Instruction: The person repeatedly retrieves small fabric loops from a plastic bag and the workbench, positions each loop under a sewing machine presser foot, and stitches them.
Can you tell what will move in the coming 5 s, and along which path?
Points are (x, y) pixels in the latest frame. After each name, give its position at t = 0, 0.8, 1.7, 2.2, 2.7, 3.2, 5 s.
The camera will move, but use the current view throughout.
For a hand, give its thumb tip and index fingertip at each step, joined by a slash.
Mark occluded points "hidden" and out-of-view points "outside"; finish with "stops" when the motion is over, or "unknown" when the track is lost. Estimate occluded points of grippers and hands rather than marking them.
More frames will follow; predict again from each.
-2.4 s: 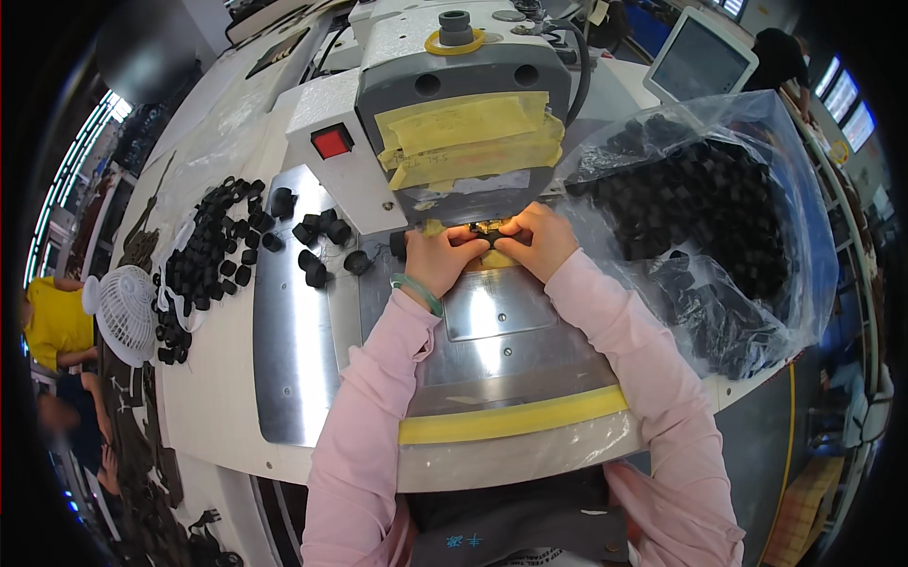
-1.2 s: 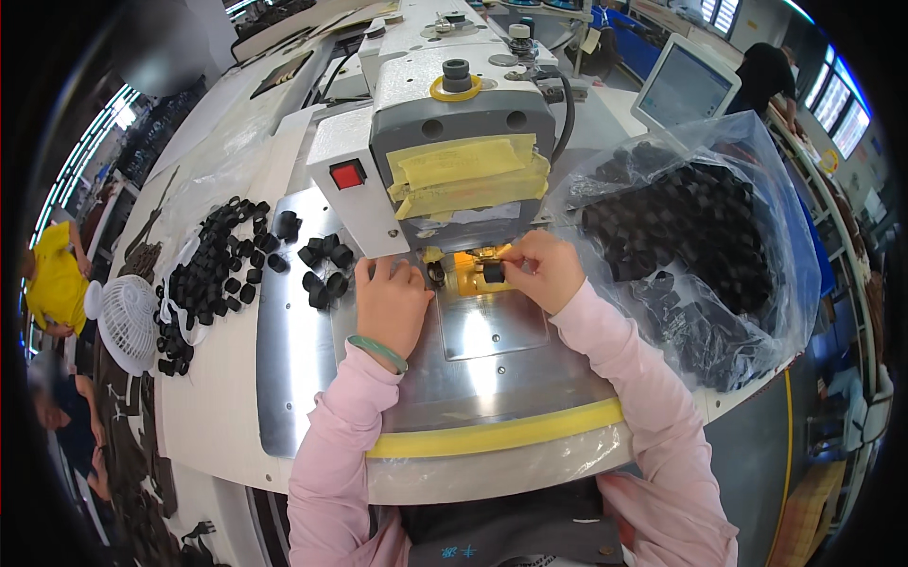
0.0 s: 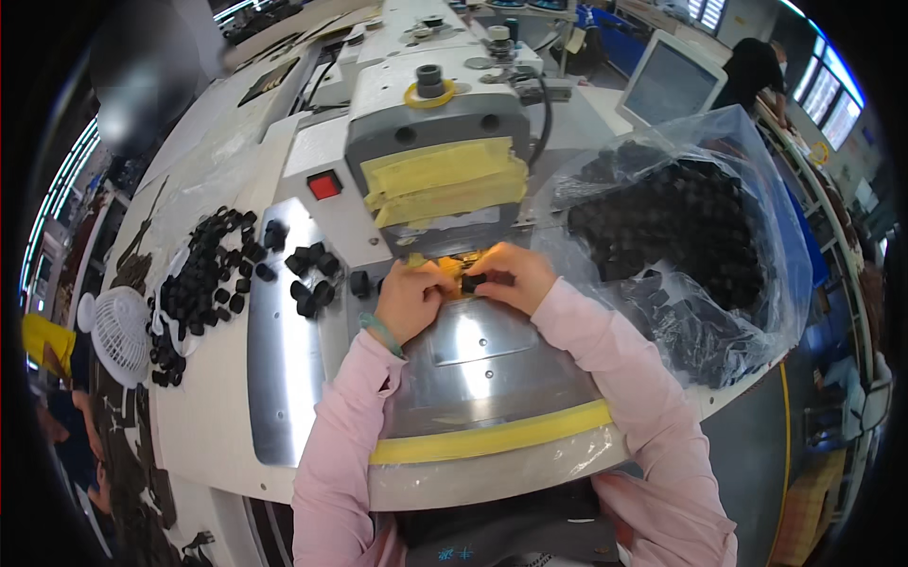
black fabric loop: (418, 285) (418, 285) (455, 274) (460, 270) (461, 269) (460, 270) (436, 299)
left hand: (433, 292)/(446, 288) (369, 298)/(352, 275) (455, 280)/(443, 271) (451, 279)/(438, 270) (454, 275)/(444, 271) (453, 279)/(442, 275) (466, 304)/(465, 302)
right hand: (480, 292)/(476, 275) (477, 295)/(464, 284) (472, 281)/(473, 273) (470, 278)/(477, 266) (471, 276)/(479, 267) (471, 277)/(480, 265) (463, 292)/(473, 287)

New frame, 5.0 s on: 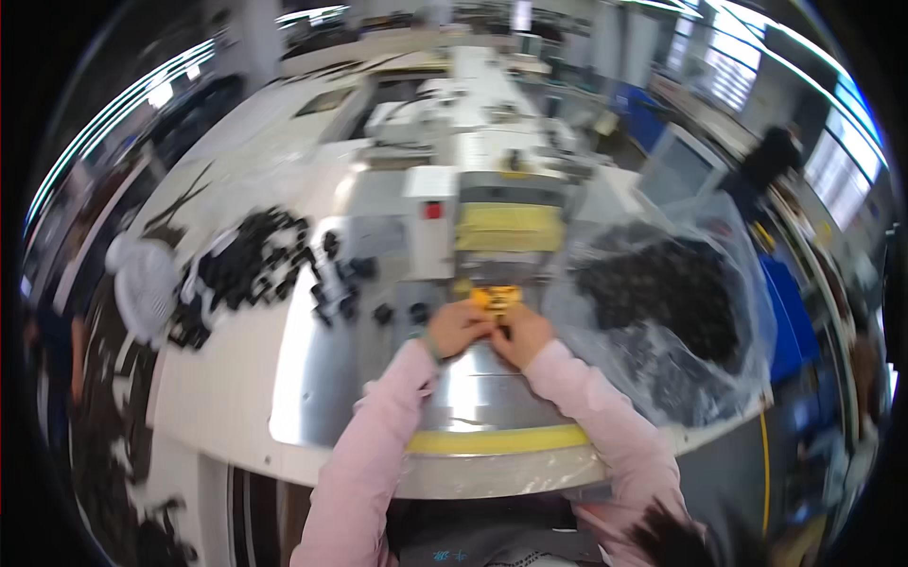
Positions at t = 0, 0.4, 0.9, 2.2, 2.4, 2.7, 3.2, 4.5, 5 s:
black fabric loop: (501, 325) (518, 333) (523, 327) (519, 325) (519, 326) (519, 309) hidden (533, 305) (532, 306)
left hand: (532, 335)/(528, 334) (511, 330)/(521, 328) (503, 329)/(497, 326) (499, 328)/(495, 323) (499, 330)/(498, 325) (502, 318)/(494, 316) (514, 313)/(500, 317) (528, 310)/(519, 302) (525, 310)/(517, 303)
right hand: (529, 324)/(537, 323) (519, 348)/(525, 338) (526, 341)/(529, 329) (517, 333)/(522, 324) (516, 334)/(520, 323) (523, 328)/(524, 320) (526, 323)/(526, 316) (543, 313)/(549, 306) (542, 313)/(547, 308)

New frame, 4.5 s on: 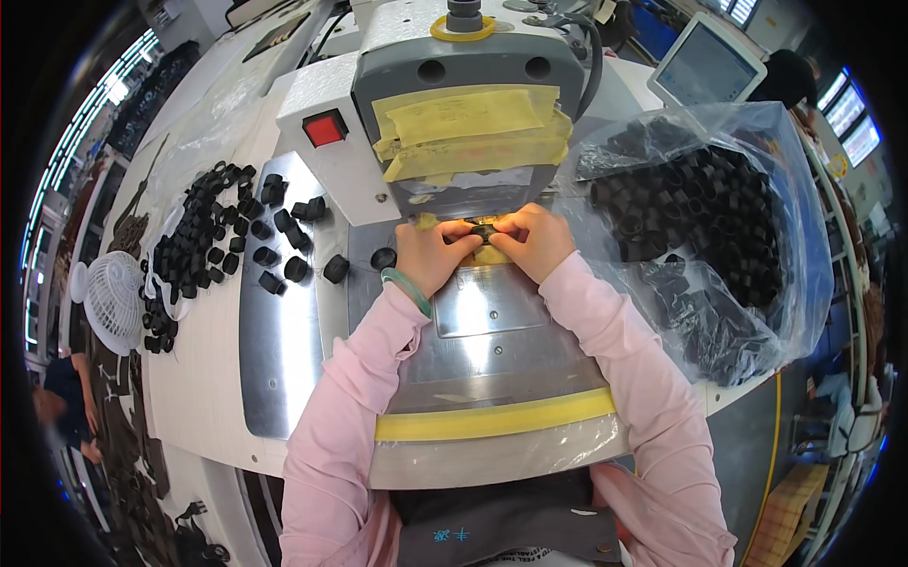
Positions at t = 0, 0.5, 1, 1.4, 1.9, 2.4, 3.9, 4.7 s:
black fabric loop: (383, 259) (383, 259) (383, 259) (383, 259) (383, 259) (383, 259) (449, 290) (478, 243)
black fabric loop: (336, 268) (336, 268) (336, 268) (336, 268) (336, 268) (360, 256) (380, 246) (380, 246)
left hand: (476, 239)/(466, 230) (472, 239)/(463, 232) (470, 240)/(460, 235) (464, 242)/(457, 235) (462, 253)/(456, 245) (383, 260)/(388, 247) (450, 288)/(440, 269) (463, 252)/(457, 241)
right hand: (496, 239)/(503, 229) (495, 239)/(501, 231) (491, 239)/(497, 226) (488, 241)/(497, 232) (489, 252)/(501, 239) (586, 189)/(592, 184) (463, 297)/(460, 279) (498, 260)/(485, 248)

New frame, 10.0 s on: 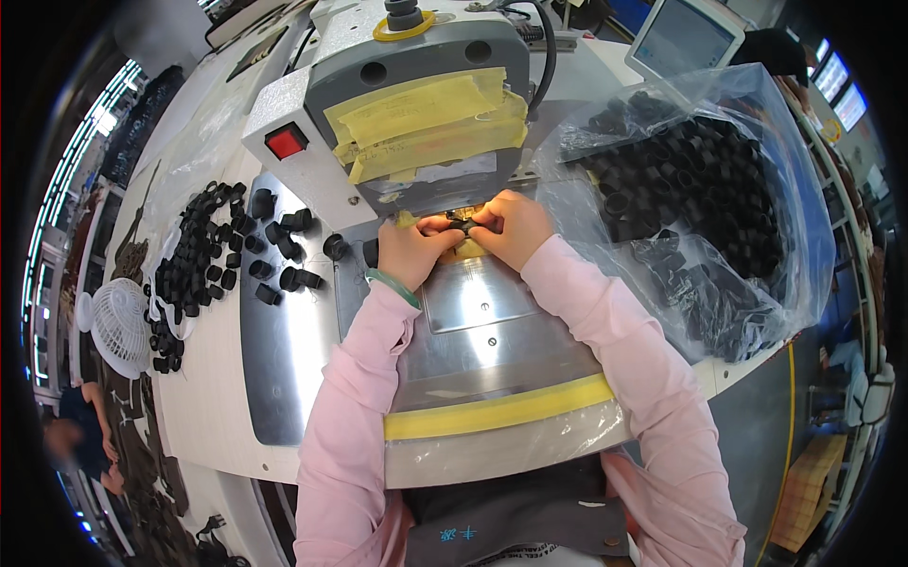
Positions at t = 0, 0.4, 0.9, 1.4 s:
black fabric loop: (336, 248) (336, 248) (336, 248) (372, 253)
left hand: (460, 236)/(445, 233) (459, 235)/(450, 231) (462, 244)/(448, 240) (394, 265)/(393, 246)
right hand: (479, 233)/(486, 223) (478, 233)/(487, 225) (483, 243)/(491, 230) (624, 190)/(621, 182)

